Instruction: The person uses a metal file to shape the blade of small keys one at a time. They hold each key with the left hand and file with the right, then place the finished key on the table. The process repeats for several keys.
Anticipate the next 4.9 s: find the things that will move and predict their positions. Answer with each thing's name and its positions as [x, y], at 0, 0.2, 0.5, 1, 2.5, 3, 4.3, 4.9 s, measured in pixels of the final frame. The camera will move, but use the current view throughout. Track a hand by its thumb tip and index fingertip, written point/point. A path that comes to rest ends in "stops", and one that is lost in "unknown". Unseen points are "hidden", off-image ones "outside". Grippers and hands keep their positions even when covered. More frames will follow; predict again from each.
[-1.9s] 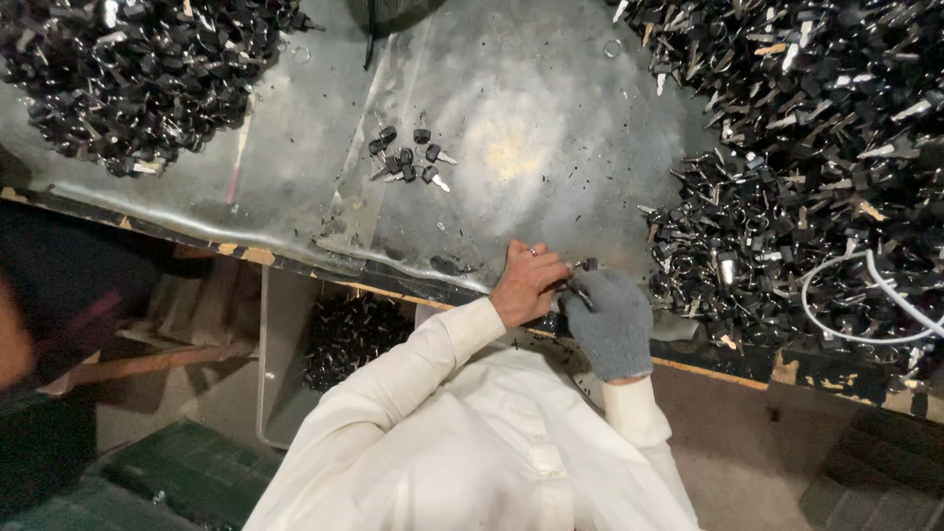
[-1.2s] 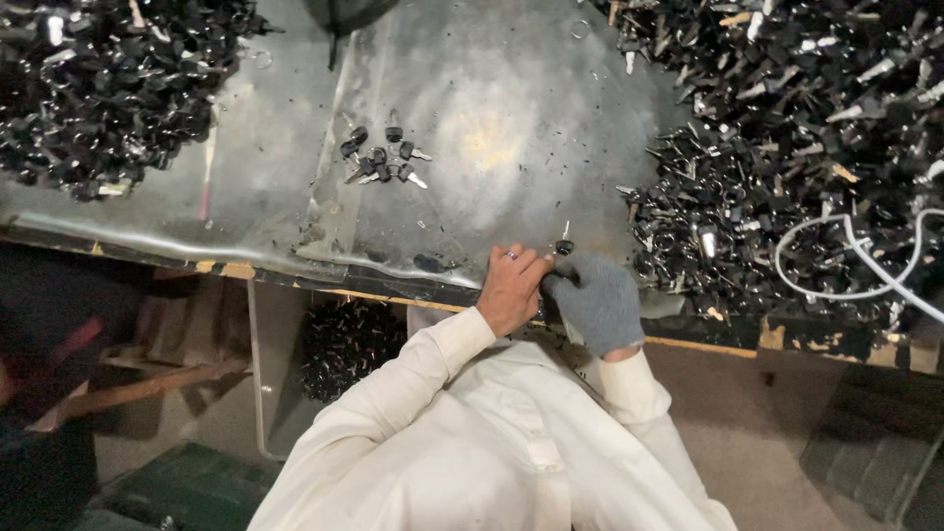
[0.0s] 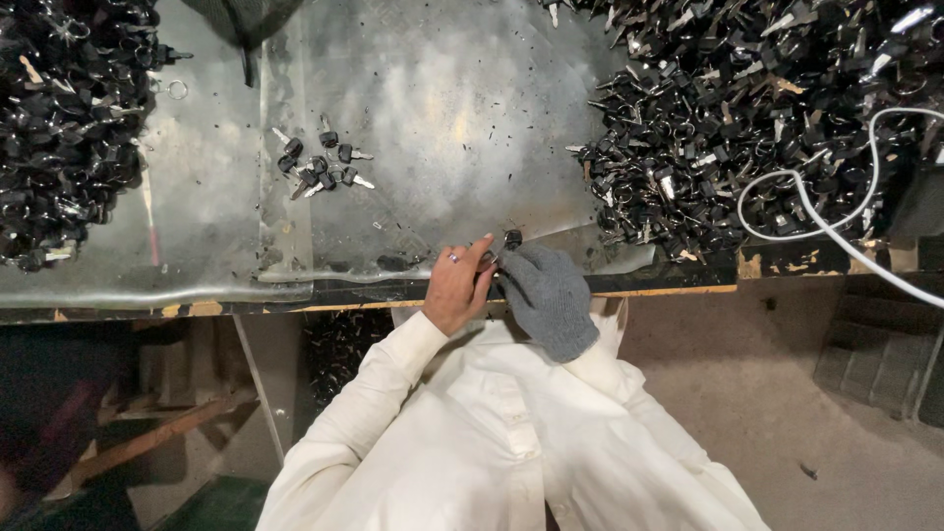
metal file with wrapped handle: [509, 277] [531, 283] [558, 239] [548, 270] [555, 251] [534, 249] [528, 246] [526, 237]
black-headed keys on a ring: [506, 245] [492, 257] [526, 239] [401, 205] [354, 195] stops
left hand: [488, 269]/[486, 235] [491, 264]/[481, 230] [515, 255]/[513, 220] [418, 208]/[401, 172] [523, 225]/[523, 212] [501, 243]/[511, 237] [496, 238]/[514, 214] [492, 240]/[508, 217]
right hand: [506, 280]/[505, 254] [524, 267]/[520, 240] [523, 262]/[549, 206] [529, 269]/[547, 234] [552, 250]/[567, 217] [525, 251]/[530, 227] [525, 246]/[525, 230] [518, 237]/[521, 224]

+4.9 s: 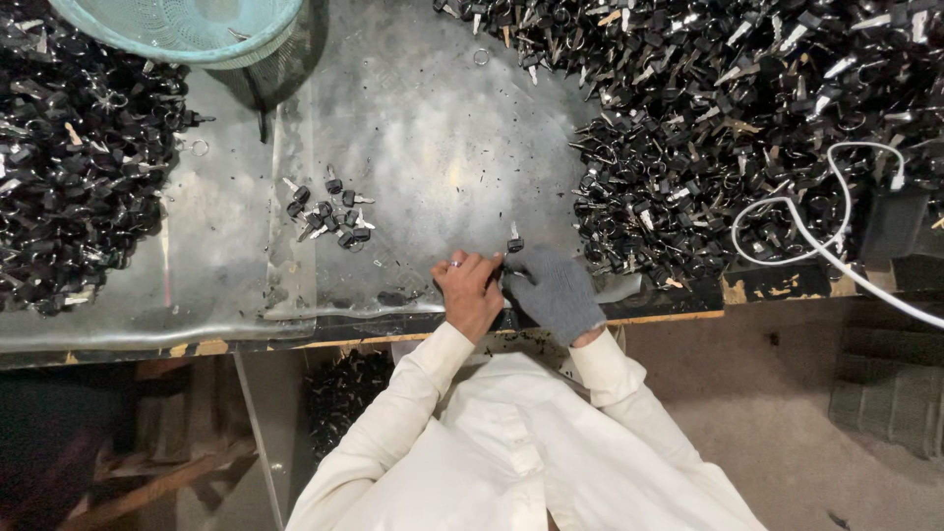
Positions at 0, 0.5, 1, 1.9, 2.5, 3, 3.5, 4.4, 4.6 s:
metal file with wrapped handle: [516, 273] [516, 287] [504, 300] [554, 295] [532, 284] [534, 278] [541, 286] [518, 292] [525, 283]
black-headed keys on a ring: [510, 249] [515, 253] [494, 266] [530, 307] [516, 252] [520, 256] [520, 257] [518, 267] [517, 267]
left hand: [487, 279]/[499, 256] [496, 283]/[495, 252] [488, 289]/[489, 261] [531, 331]/[526, 315] [506, 272]/[507, 262] [507, 275]/[509, 271] [510, 274]/[509, 264] [497, 282]/[510, 268] [495, 295]/[508, 277]
right hand: [509, 273]/[511, 262] [510, 284]/[512, 265] [501, 303]/[500, 280] [537, 301]/[545, 262] [525, 281]/[530, 261] [525, 281]/[527, 260] [530, 282]/[534, 266] [519, 296]/[516, 274] [516, 288]/[516, 274]

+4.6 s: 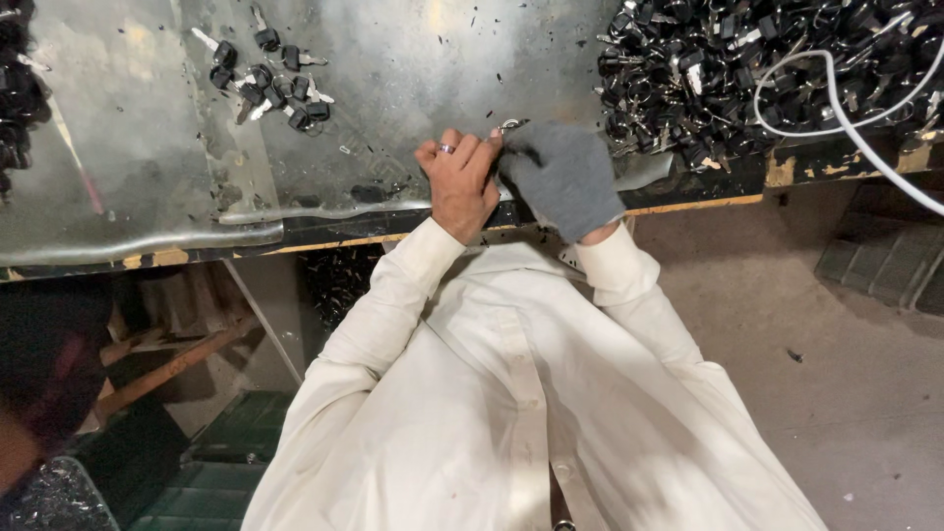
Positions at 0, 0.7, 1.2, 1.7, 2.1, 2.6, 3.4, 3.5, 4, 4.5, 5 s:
metal file with wrapped handle: [519, 150] [505, 160] [500, 176] [544, 172] [551, 150] [518, 170] [535, 165] [575, 141] [550, 146] [521, 158] [508, 149]
black-headed keys on a ring: [509, 127] [506, 126] [490, 134] [509, 185] [522, 129] [517, 134] [535, 112] [540, 117] [517, 94] [506, 119] [496, 115]
left hand: [481, 166]/[498, 141] [483, 153]/[469, 114] [475, 161]/[462, 116] [514, 195]/[516, 168] [508, 144]/[509, 128] [490, 160]/[495, 156] [515, 128]/[536, 101] [518, 117]/[529, 98] [499, 115]/[501, 87] [488, 144]/[490, 139] [487, 145]/[487, 142]
right hand: [508, 158]/[508, 139] [501, 164]/[502, 140] [502, 185]/[503, 158] [522, 199]/[534, 133] [540, 158]/[567, 105] [519, 175]/[519, 147] [536, 166]/[538, 137] [562, 143]/[565, 112] [549, 137]/[552, 108] [513, 159]/[513, 135] [505, 150]/[505, 121]

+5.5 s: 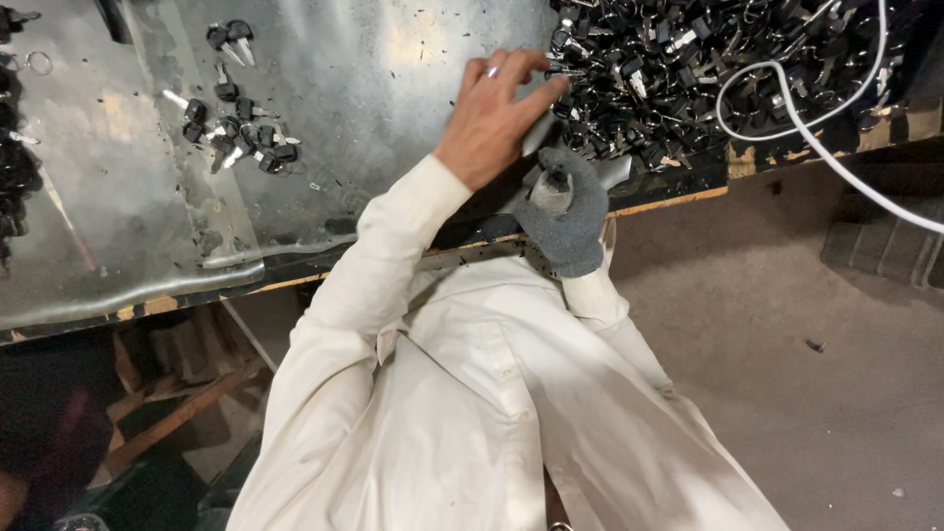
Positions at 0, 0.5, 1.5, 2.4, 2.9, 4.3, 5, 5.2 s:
metal file with wrapped handle: [552, 192] [538, 183] [523, 170] [514, 169] [511, 171] [501, 209] [495, 182] [486, 183]
black-headed keys on a ring: hidden hidden [430, 146] [479, 157] [470, 175] [472, 207] [480, 146] [474, 144]
left hand: [543, 109]/[561, 84] [519, 79]/[521, 63] [426, 160]/[414, 149] [466, 176]/[469, 159] [459, 184]/[445, 154] [459, 224]/[470, 201] [466, 165]/[464, 160] [457, 167]/[459, 160]
right hand: [520, 197]/[546, 153] [510, 195]/[534, 146] [488, 181]/[504, 140] [482, 187]/[498, 145] [477, 181]/[495, 139] [482, 218]/[482, 167] [486, 184]/[489, 154] [480, 181]/[477, 151]

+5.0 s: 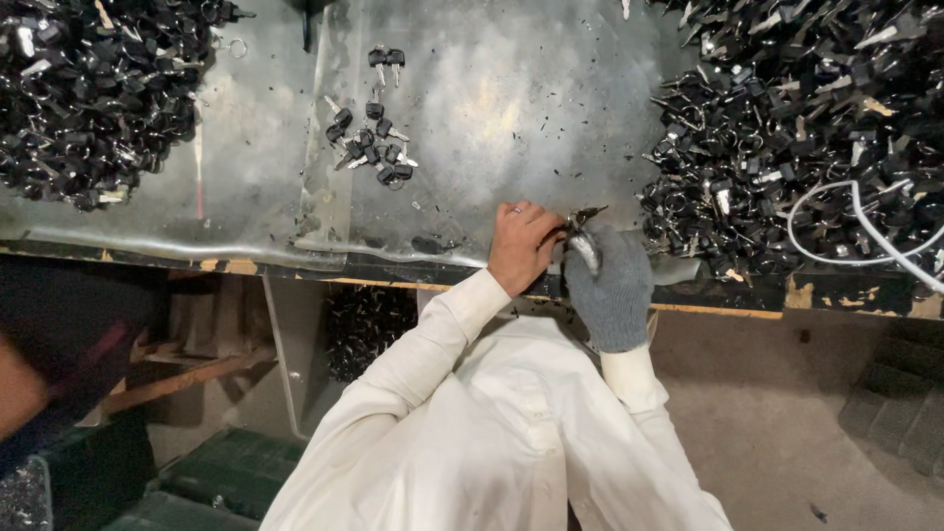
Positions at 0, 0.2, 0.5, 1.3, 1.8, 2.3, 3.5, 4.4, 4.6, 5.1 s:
metal file with wrapped handle: [586, 252] [580, 250] [580, 252] [572, 252] [580, 247] [568, 258] [559, 277] [558, 252] [577, 257] [556, 263]
black-headed keys on a ring: [577, 221] [572, 218] [576, 220] [582, 224] [570, 216] [566, 220] [559, 247] [548, 221] stops
left hand: [558, 233]/[560, 228] [550, 232]/[555, 226] [543, 237]/[556, 231] [546, 245]/[565, 230] [537, 239]/[558, 226] [541, 243]/[541, 213] [544, 248]/[564, 236] [533, 240]/[539, 241] [540, 235]/[537, 220] [522, 243]/[542, 222]
right hand: [578, 252]/[588, 228] [575, 247]/[581, 223] [574, 249]/[577, 225] [571, 252]/[576, 239] [566, 250]/[571, 233] [562, 256]/[568, 235] [565, 281]/[569, 261] [554, 255]/[556, 233] [562, 248]/[572, 232] [553, 264]/[556, 240]

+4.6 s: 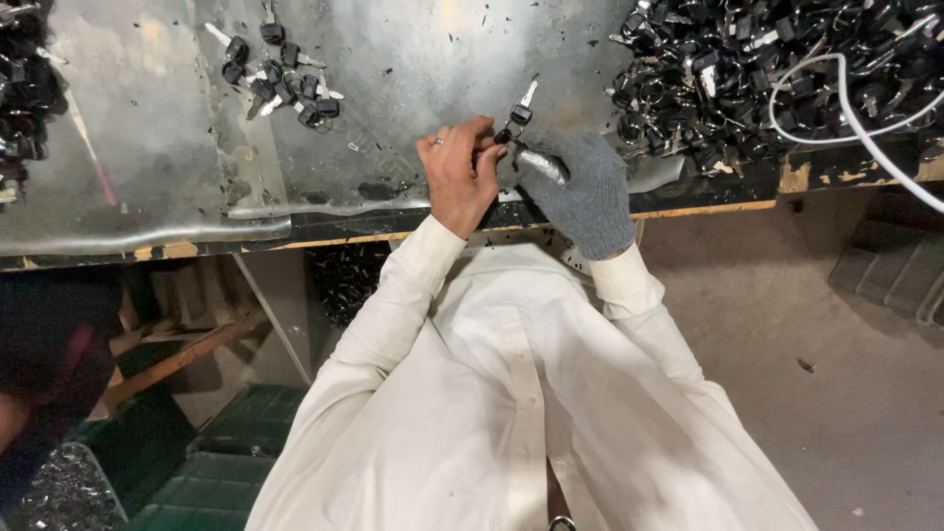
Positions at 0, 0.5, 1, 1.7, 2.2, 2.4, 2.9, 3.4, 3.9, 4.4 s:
metal file with wrapped handle: [541, 164] [518, 176] [516, 164] [525, 167] [527, 160] [515, 165] [501, 174] [509, 189] [610, 167] [607, 171]
black-headed keys on a ring: [515, 122] [510, 123] [506, 127] [510, 128] [497, 129] [500, 125] [501, 120] [480, 128] [407, 99] outside
left hand: [497, 143]/[490, 125] [479, 157]/[497, 127] [484, 164]/[499, 139] [486, 152]/[494, 147] [477, 157]/[492, 152] [482, 157]/[494, 151] [482, 151]/[470, 114] [468, 160]/[462, 123] [411, 115]/[402, 87] outside
right hand: [523, 156]/[531, 134] [515, 177]/[513, 148] [512, 167]/[510, 146] [517, 172]/[524, 147] [519, 165]/[518, 138] [510, 161]/[507, 138] [498, 162]/[496, 136] [501, 196]/[500, 163] [606, 155]/[596, 113] [600, 170]/[613, 110]

